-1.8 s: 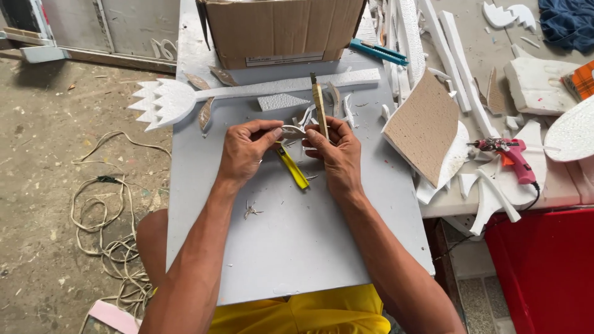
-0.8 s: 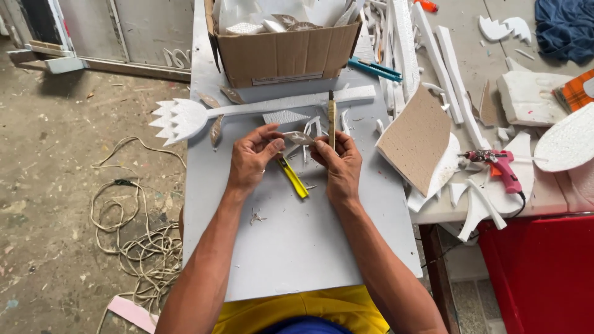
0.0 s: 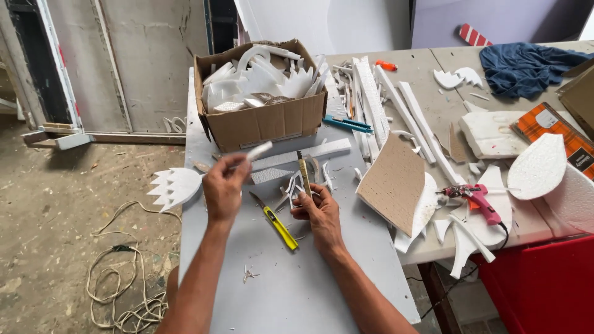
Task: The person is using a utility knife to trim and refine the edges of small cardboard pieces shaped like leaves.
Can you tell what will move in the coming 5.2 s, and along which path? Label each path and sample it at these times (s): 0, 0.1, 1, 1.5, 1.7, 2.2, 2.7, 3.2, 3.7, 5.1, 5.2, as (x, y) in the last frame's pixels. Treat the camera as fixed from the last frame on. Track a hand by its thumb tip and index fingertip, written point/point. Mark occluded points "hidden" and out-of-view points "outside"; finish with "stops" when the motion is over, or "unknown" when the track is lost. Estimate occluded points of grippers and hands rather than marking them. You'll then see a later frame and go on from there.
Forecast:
small brown-faced foam leaf: (259, 150) (260, 120) (295, 93) stops
pointed brown-faced white foam piece: (270, 174) (270, 174) (270, 174) (282, 171) (276, 161) (241, 189) (247, 193) (254, 195) stops
yellow utility knife: (278, 226) (278, 226) (278, 226) (278, 226) (278, 226) (270, 213) (289, 196) (268, 191) stops
tan tape-wrapped knife: (304, 175) (301, 177) (321, 178) (332, 176) (327, 176) (303, 194) stops
left hand: (248, 163)/(247, 158) (245, 128)/(245, 122) (291, 93)/(284, 95) (279, 181)/(282, 167) (276, 169)/(276, 162) (240, 183)/(233, 172) (246, 186)/(241, 182) (254, 190)/(249, 186) (254, 190)/(250, 186) (257, 192)/(252, 183) (258, 193)/(252, 185)
right hand: (300, 193)/(303, 187) (299, 194)/(302, 187) (310, 191)/(308, 185) (324, 190)/(329, 176) (323, 191)/(327, 179) (259, 238)/(268, 216) (284, 202)/(287, 196) (271, 204)/(266, 191) (270, 208)/(267, 196) (276, 204)/(275, 207) (274, 204)/(275, 205)

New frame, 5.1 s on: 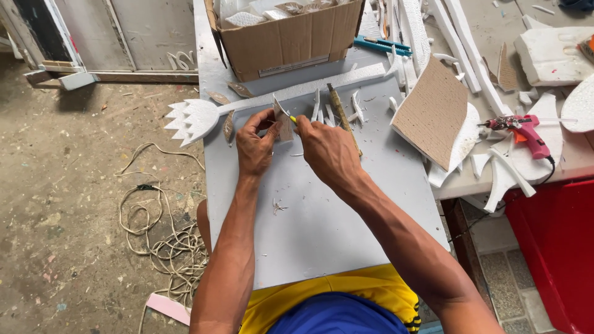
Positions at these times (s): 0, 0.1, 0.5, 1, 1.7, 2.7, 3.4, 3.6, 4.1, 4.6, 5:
pointed brown-faced white foam piece: (282, 122) (282, 120) (284, 121) (284, 122) (284, 122) (284, 123) (285, 122) (284, 122) (283, 124) (282, 121) (269, 115)
yellow utility knife: (294, 120) (294, 120) (301, 129) (302, 133) (300, 136) (298, 143) (300, 146) (303, 148) (303, 148) (308, 148) (323, 147)
left hand: (284, 120)/(278, 110) (286, 120)/(278, 112) (287, 120)/(285, 116) (285, 119)/(285, 117) (286, 120)/(284, 117) (287, 121)/(285, 116) (287, 122)/(286, 118) (286, 121)/(285, 118) (285, 121)/(283, 118) (286, 119)/(281, 119) (269, 112)/(257, 100)
right hand: (307, 132)/(306, 135) (305, 132)/(305, 133) (316, 142)/(309, 137) (315, 145)/(310, 141) (308, 147)/(308, 146) (302, 151)/(302, 154) (312, 161)/(310, 156) (316, 164)/(313, 158) (311, 160)/(313, 161) (318, 160)/(318, 161) (333, 160)/(332, 160)

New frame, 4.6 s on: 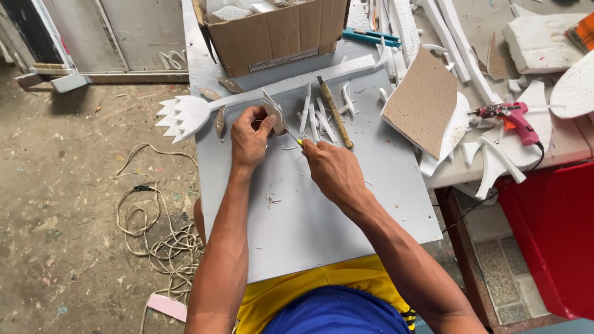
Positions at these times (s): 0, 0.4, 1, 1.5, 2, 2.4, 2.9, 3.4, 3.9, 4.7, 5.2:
pointed brown-faced white foam piece: (273, 115) (260, 109) (261, 106) (263, 107) (270, 112) (277, 112) (267, 110) (271, 108) (274, 112) (276, 115) (276, 116)
yellow utility knife: (300, 142) (315, 140) (290, 126) (285, 114) (288, 119) (293, 118) (297, 117) (284, 118) (282, 116) (288, 122) (287, 119)
left hand: (276, 113)/(272, 113) (259, 106)/(247, 95) (258, 105)/(250, 99) (263, 107)/(258, 100) (275, 111)/(273, 109) (284, 116)/(278, 111) (268, 111)/(263, 100) (275, 111)/(267, 103) (276, 111)/(269, 103) (279, 116)/(274, 107) (278, 116)/(275, 108)
right hand: (309, 152)/(309, 154) (324, 152)/(323, 152) (293, 140)/(294, 129) (291, 128)/(290, 115) (301, 133)/(296, 121) (312, 135)/(305, 126) (304, 133)/(300, 119) (291, 133)/(287, 116) (292, 130)/(286, 117) (295, 138)/(290, 125) (297, 137)/(293, 123)

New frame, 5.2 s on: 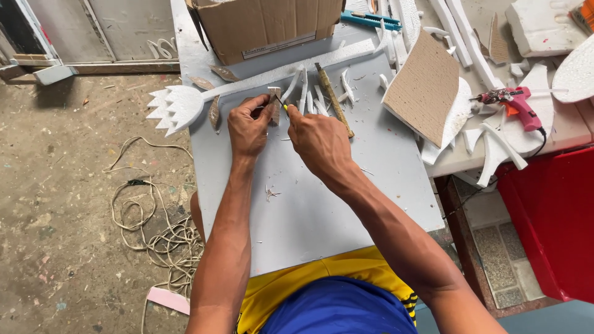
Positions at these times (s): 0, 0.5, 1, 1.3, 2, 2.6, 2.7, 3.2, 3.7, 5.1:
pointed brown-faced white foam piece: (274, 105) (273, 104) (269, 102) (266, 101) (261, 99) (258, 98) (258, 97) (260, 98) (256, 98) (256, 93)
yellow utility knife: (286, 108) (285, 111) (285, 117) (282, 117) (278, 121) (277, 124) (279, 128) (284, 130) (302, 131) (280, 125)
left hand: (276, 105)/(273, 96) (274, 103)/(269, 96) (268, 101)/(263, 95) (266, 100)/(259, 94) (264, 97)/(256, 92) (261, 96)/(254, 91) (260, 97)/(253, 92) (261, 96)/(254, 93) (255, 92)/(250, 85) (261, 99)/(253, 89)
right hand: (297, 126)/(292, 112) (297, 129)/(291, 114) (293, 133)/(288, 122) (290, 135)/(286, 123) (284, 137)/(282, 126) (285, 140)/(281, 128) (286, 144)/(283, 131) (289, 147)/(288, 138) (308, 143)/(309, 137) (282, 139)/(285, 134)

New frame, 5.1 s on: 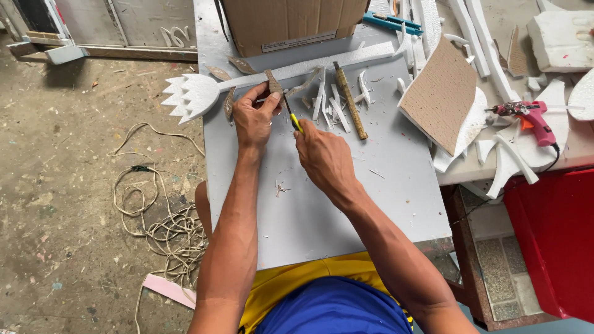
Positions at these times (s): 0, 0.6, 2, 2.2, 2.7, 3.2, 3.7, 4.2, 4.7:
pointed brown-faced white foam piece: (274, 87) (275, 88) (292, 95) (296, 98) (299, 89) (294, 93) (294, 97) (278, 89) (278, 89)
yellow utility knife: (295, 122) (296, 125) (311, 150) stops
tan tape-wrapped knife: (351, 102) (351, 102) (339, 65) (320, 81) (333, 88) (322, 97) (348, 87) (295, 95) (298, 94)
left hand: (278, 93)/(271, 83) (279, 93)/(269, 84) (285, 95)/(281, 86) (289, 98)/(283, 90) (266, 82)/(272, 85) (293, 95)/(292, 80) (296, 100)/(294, 88) (271, 88)/(275, 79) (272, 89)/(275, 80)
right hand: (298, 136)/(301, 131) (303, 140)/(303, 135) (339, 92)/(339, 77) (307, 98)/(308, 103) (314, 95)/(313, 101) (302, 105)/(301, 112) (349, 76)/(340, 70) (304, 111)/(299, 90) (305, 112)/(300, 89)

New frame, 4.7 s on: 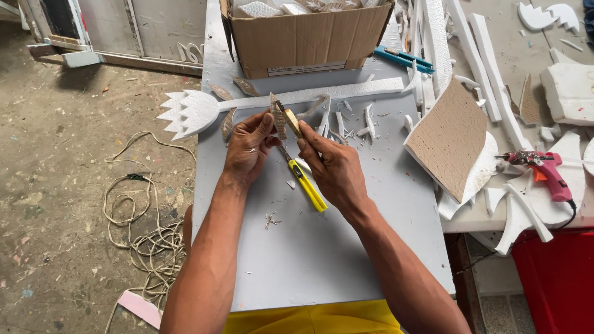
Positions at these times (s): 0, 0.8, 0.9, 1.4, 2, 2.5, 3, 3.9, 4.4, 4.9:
pointed brown-faced white foam piece: (278, 117) (278, 117) (278, 116) (277, 115) (272, 111) (265, 104) stops
tan tape-wrapped knife: (295, 125) (294, 124) (294, 124) (293, 125) (290, 129) (290, 134) (283, 127) stops
left hand: (270, 116)/(275, 107) (271, 116)/(276, 108) (273, 116)/(278, 108) (270, 114)/(274, 107) (269, 114)/(272, 103) (263, 111)/(264, 98) (268, 112)/(268, 97) (268, 114)/(270, 100) stops
right hand: (301, 145)/(299, 121) (302, 144)/(298, 123) (302, 144)/(300, 123) (300, 144)/(296, 123) (298, 147)/(295, 127) (297, 150)/(295, 132) (290, 153)/(290, 129) (292, 151)/(287, 128) stops

